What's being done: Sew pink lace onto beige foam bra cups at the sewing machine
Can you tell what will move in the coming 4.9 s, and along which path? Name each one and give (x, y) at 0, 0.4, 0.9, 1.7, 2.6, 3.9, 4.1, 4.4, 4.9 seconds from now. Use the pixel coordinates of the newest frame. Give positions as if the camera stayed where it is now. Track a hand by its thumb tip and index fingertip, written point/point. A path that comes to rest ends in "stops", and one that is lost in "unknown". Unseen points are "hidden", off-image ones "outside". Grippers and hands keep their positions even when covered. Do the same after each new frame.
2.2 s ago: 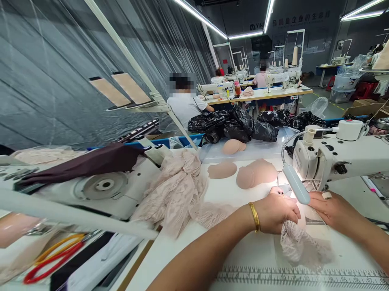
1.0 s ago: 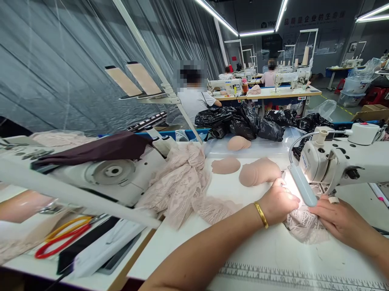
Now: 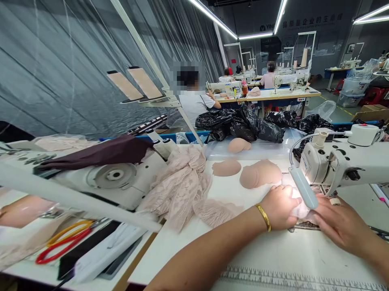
lace-covered bra cup: (302, 210) (306, 213) (305, 211) (304, 209) (293, 195) (290, 179) stops
pink lace cup piece: (218, 213) (218, 213) (218, 213) (218, 213) (218, 213) (223, 223) (223, 227) (260, 265) (281, 255)
left hand: (295, 216)/(297, 206) (289, 217)/(292, 213) (290, 208)/(296, 210) (296, 205)/(298, 206) (297, 215)/(297, 218) (210, 212)/(216, 203) (220, 209)/(220, 215) outside (273, 237)/(263, 236)
right hand: (317, 217)/(303, 204) (325, 206)/(310, 206) (323, 207)/(304, 199) (327, 203)/(317, 201) (319, 215)/(314, 222) unknown

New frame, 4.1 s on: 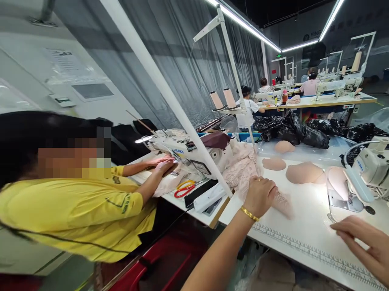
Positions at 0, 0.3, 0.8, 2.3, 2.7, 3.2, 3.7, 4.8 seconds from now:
pink lace cup piece: (278, 200) (312, 227) (327, 230) (329, 234) (322, 196) (312, 189) (312, 189) (323, 190)
left hand: (275, 187)/(275, 192) (334, 271)/(330, 252) (320, 217)/(309, 216) (331, 231)/(333, 209) (315, 198)/(314, 202) (332, 208)/(330, 210) (342, 211)/(331, 213) (339, 202)/(342, 203)
right hand: (332, 242)/(323, 235) (318, 215)/(315, 223) (344, 220)/(339, 223) (339, 223)/(334, 224) (351, 213)/(339, 209) (360, 215)/(345, 212) (359, 214)/(349, 216) (364, 214)/(356, 218)

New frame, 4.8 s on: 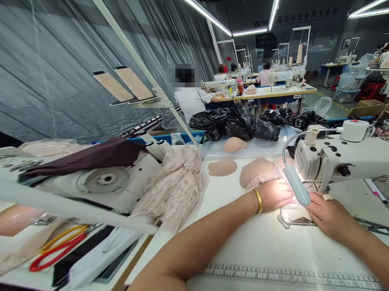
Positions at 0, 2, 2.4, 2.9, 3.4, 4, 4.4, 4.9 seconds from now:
pink lace cup piece: (277, 190) (283, 266) (300, 253) (298, 249) (293, 243) (311, 244) (319, 242) (317, 241)
left hand: (292, 201)/(294, 200) (276, 245)/(280, 227) (281, 239)/(297, 230) (286, 233)/(288, 222) (294, 246)/(300, 234) (290, 237)/(297, 244) (298, 236)/(311, 245) (292, 234)/(303, 238)

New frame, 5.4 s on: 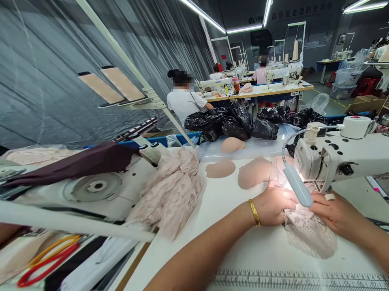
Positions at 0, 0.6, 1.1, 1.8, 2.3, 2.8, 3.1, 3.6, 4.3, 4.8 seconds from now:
pink lace cup piece: (308, 229) (306, 218) (304, 216) (305, 209) (302, 210) (301, 207) (301, 208) (301, 208) (299, 204) (295, 197)
left hand: (284, 213)/(288, 218) (281, 205)/(292, 206) (282, 207)/(293, 208) (292, 248)/(294, 213) (283, 211)/(294, 213) (283, 206)/(291, 208) (283, 205)/(291, 206) (284, 205)/(293, 207) (284, 205)/(296, 202) (295, 217)/(290, 215)
right hand: (318, 206)/(313, 215) (322, 200)/(315, 204) (319, 207)/(310, 213) (321, 200)/(308, 199) (320, 204)/(310, 206) (313, 201)/(302, 197) (315, 202)/(305, 198) (319, 198)/(314, 194) (319, 199)/(315, 196) (316, 215)/(306, 217)

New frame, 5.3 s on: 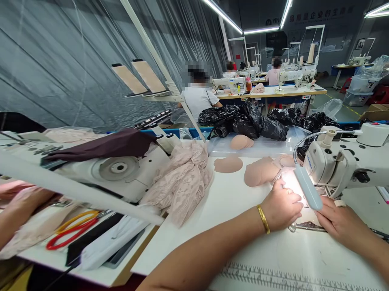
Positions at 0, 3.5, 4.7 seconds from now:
sheer pink lace piece: hidden (234, 184) (297, 225)
dark metal scissors: hidden (364, 228) (372, 246)
left hand: (301, 213)/(296, 210) (252, 194)/(251, 195) (289, 258)/(294, 236)
right hand: (319, 213)/(308, 212) (370, 230)/(363, 231) (363, 251)/(360, 236)

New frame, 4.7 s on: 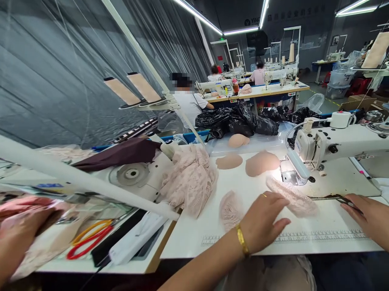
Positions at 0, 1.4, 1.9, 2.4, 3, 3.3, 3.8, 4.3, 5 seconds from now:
sheer pink lace piece: (293, 196) (285, 224) (285, 224) (285, 224) (290, 238) (286, 224) (265, 185) (262, 186) (264, 183)
beige foam cup piece: (229, 162) (227, 164) (234, 154) (285, 193) (285, 219) (288, 212) (286, 183) (290, 179) (290, 177)
dark metal scissors: (348, 202) (360, 200) stops
left hand: (289, 219)/(292, 203) (244, 167)/(242, 160) (234, 153)/(234, 155) (271, 189)/(267, 179) (284, 224)/(285, 187) (283, 204)/(276, 200) (286, 201)/(285, 203) (291, 195)/(288, 198) (295, 192)/(292, 193)
right hand: (342, 207)/(341, 199) (298, 195)/(299, 204) (298, 192)/(297, 201) (307, 192)/(297, 199) (298, 212)/(293, 216) (308, 200)/(297, 202) (303, 193)/(294, 197) (309, 193)/(299, 197) (308, 191)/(302, 193)

